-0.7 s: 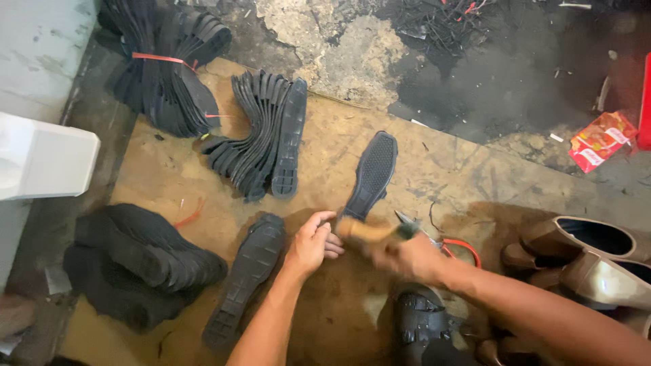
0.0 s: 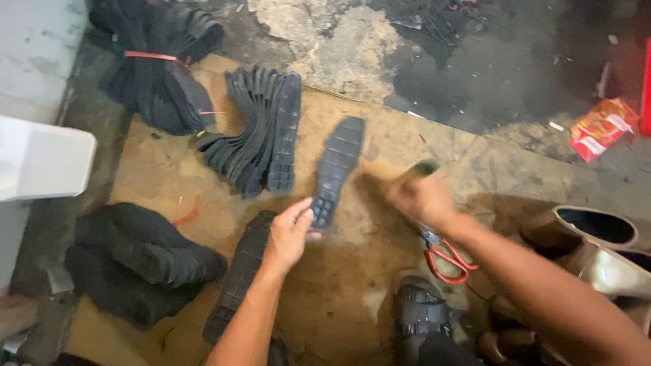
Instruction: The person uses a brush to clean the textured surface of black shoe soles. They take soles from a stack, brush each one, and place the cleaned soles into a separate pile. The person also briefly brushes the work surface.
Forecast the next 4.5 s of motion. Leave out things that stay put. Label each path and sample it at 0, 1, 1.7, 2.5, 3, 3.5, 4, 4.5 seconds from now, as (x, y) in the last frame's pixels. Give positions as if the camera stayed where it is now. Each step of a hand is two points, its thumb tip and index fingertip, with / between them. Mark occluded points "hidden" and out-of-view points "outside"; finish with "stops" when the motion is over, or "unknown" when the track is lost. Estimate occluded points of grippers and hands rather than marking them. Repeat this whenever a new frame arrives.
wooden brush with green-tipped handle: (397, 179) (375, 134) (393, 203) (391, 160) (391, 116) (413, 121) (318, 272) (414, 173)
black shoe sole: (337, 172) (348, 187) (351, 178) (342, 193) (347, 191) (245, 260) (253, 254) (252, 265)
left hand: (310, 212)/(314, 199) (336, 229)/(335, 212) (330, 222)/(324, 206) (313, 216)/(336, 206) (324, 217)/(339, 210) (231, 314)/(222, 285) (255, 280)/(248, 259) (290, 207)/(284, 186)
right hand: (386, 205)/(388, 200) (368, 160)/(365, 145) (399, 208)/(388, 193) (378, 183)/(374, 166) (382, 135)/(396, 141) (398, 134)/(408, 126) (333, 266)/(335, 257) (424, 166)/(416, 148)

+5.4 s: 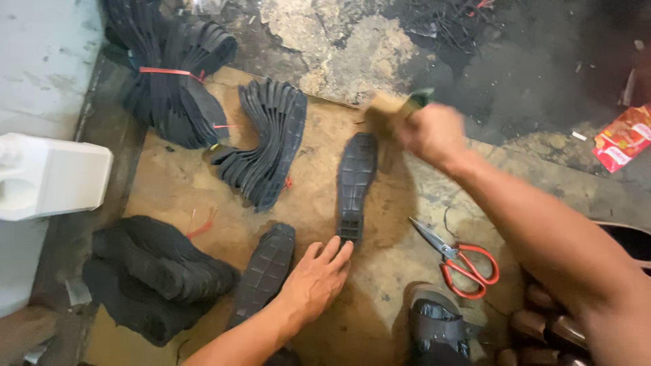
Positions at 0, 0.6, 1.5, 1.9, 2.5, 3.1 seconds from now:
wooden brush with green-tipped handle: (394, 110) (376, 156) (361, 254) (374, 216) (375, 237) (367, 275)
left hand: (335, 282)/(343, 264) (336, 284)/(339, 275) (326, 202)/(345, 176) (323, 199)/(345, 175) (326, 197)/(344, 174) (332, 209)/(346, 179)
right hand: (395, 141)/(405, 144) (387, 151)/(390, 144) (372, 258)/(379, 251) (375, 249)/(388, 247) (385, 257)/(401, 257) (375, 290)/(387, 282)

